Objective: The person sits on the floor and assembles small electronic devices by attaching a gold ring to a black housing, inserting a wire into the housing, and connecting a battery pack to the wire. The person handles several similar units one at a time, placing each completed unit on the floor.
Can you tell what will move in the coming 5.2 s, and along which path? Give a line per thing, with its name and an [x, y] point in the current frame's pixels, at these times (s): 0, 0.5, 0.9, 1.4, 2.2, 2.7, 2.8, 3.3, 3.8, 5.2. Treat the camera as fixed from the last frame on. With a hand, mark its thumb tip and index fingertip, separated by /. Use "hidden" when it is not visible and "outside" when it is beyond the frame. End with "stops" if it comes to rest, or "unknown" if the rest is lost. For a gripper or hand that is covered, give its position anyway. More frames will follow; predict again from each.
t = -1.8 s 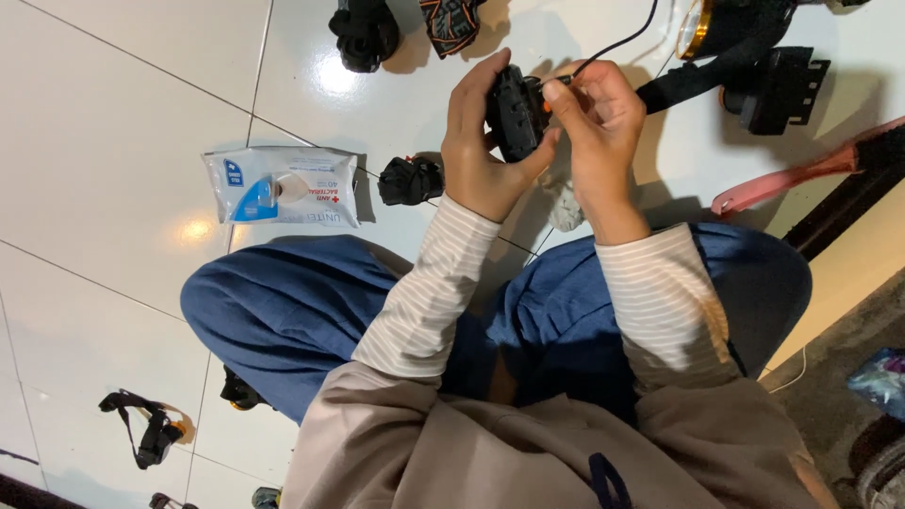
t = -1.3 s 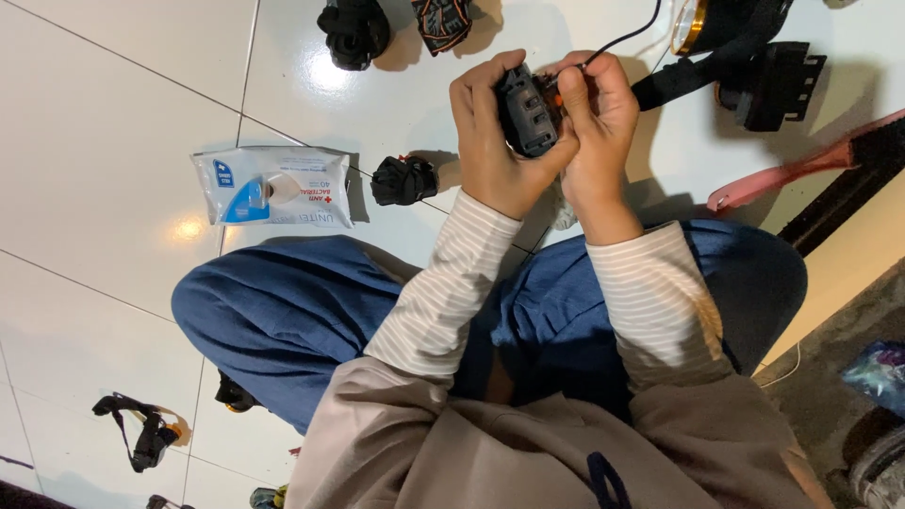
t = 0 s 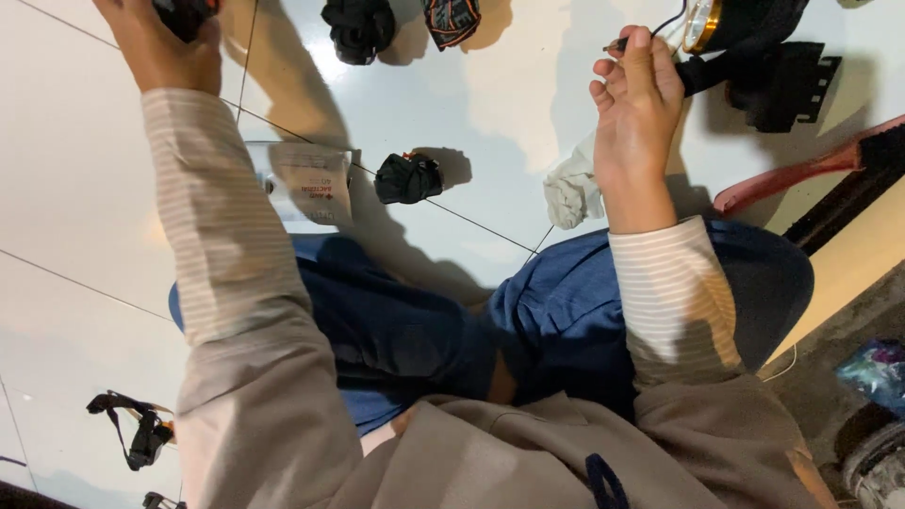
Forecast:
black headlamp with gray bracket: [187, 16] outside outside outside outside outside outside hidden hidden hidden
black headlamp with wrapped strap: [358, 28] [371, 34] [439, 116] [517, 110] [548, 105] [444, 119] [355, 99] [205, 22] [210, 3] [210, 3]
gold-ringed headlamp with wrapped strap: [409, 178] [409, 178] [409, 178] [409, 178] [409, 178] [409, 178] [409, 178] [409, 178] [423, 174] [495, 119]
black cable with plug: [659, 25] [655, 30] [631, 34] [618, 37] [644, 31] [667, 28] [668, 26] [663, 32] [657, 26] [641, 25]
left hand: [204, 20]/outside [395, 43]/outside [460, 158]/[421, 55] [539, 143]/[501, 46] [579, 129]/[534, 53] [480, 138]/[429, 72] [390, 120]/[328, 56] [244, 33]/outside [434, 204]/[421, 139] [515, 162]/[465, 104]
right hand: [644, 37]/[625, 40] [636, 38]/[621, 32] [598, 62]/[588, 61] [556, 83]/[562, 79] [591, 79]/[585, 83] [645, 41]/[626, 56] [650, 37]/[628, 55] [651, 39]/[631, 58] [643, 33]/[628, 41] [617, 41]/[603, 41]

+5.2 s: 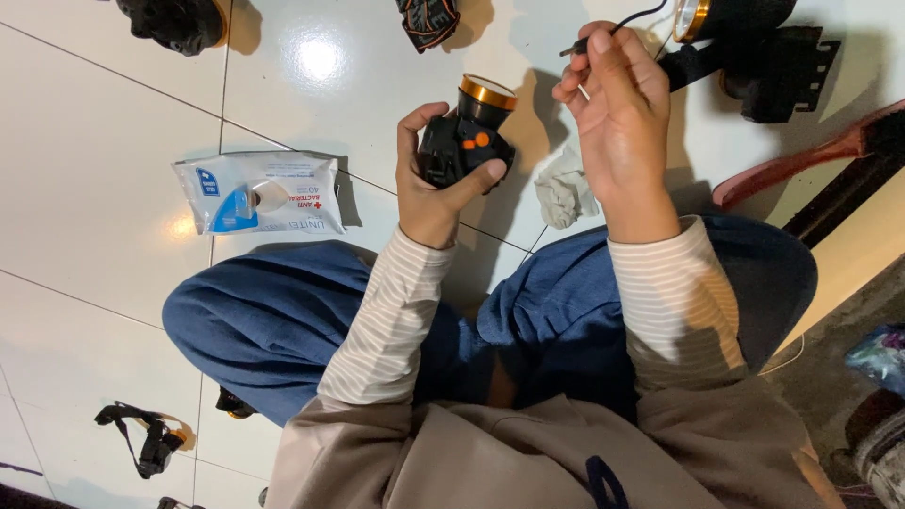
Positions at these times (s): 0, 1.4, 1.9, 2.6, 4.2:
gold-ringed headlamp with wrapped strap: [465, 136] [492, 79] [493, 86] [507, 106] [203, 7]
black cable with plug: [622, 23] [599, 35] [605, 39] [622, 33] [611, 39]
left hand: [499, 168]/[446, 111] [521, 114]/[457, 50] [529, 116]/[463, 51] [557, 112]/[485, 63] outside
right hand: [598, 40]/[585, 40] [541, 68]/[545, 60] [533, 72]/[545, 73] [567, 73]/[567, 86] [577, 56]/[572, 58]

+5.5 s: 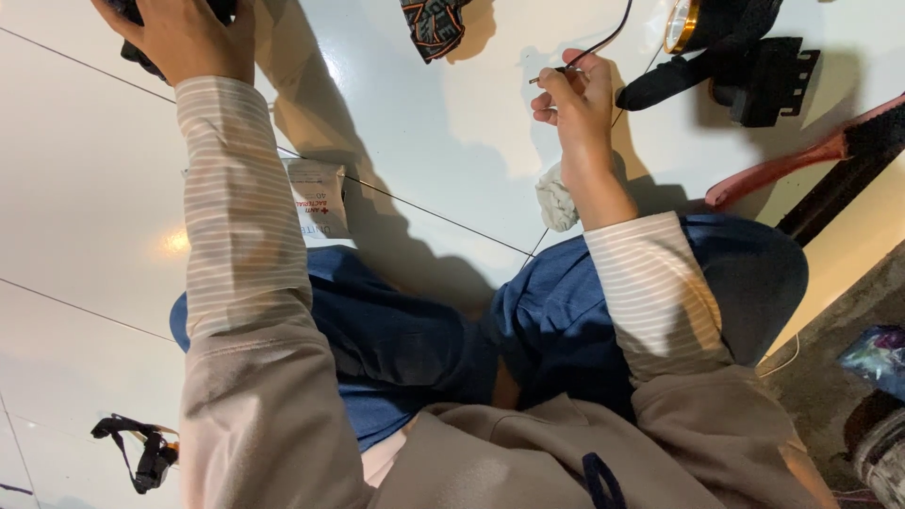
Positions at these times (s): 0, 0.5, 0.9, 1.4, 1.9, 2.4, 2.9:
black cable with plug: [597, 48] [596, 49] [597, 44] [576, 39] [576, 39] hidden hidden
strapless headlamp with black bracket: [765, 81] [765, 81] [765, 81] [765, 81] [749, 85] [484, 295] [482, 311]
right hand: [550, 73]/[564, 60] [552, 82]/[563, 62] [550, 73]/[565, 58] [707, 46]/[722, 39] [727, 113]/[772, 88] [489, 322]/[498, 345] [514, 308]/[518, 322]

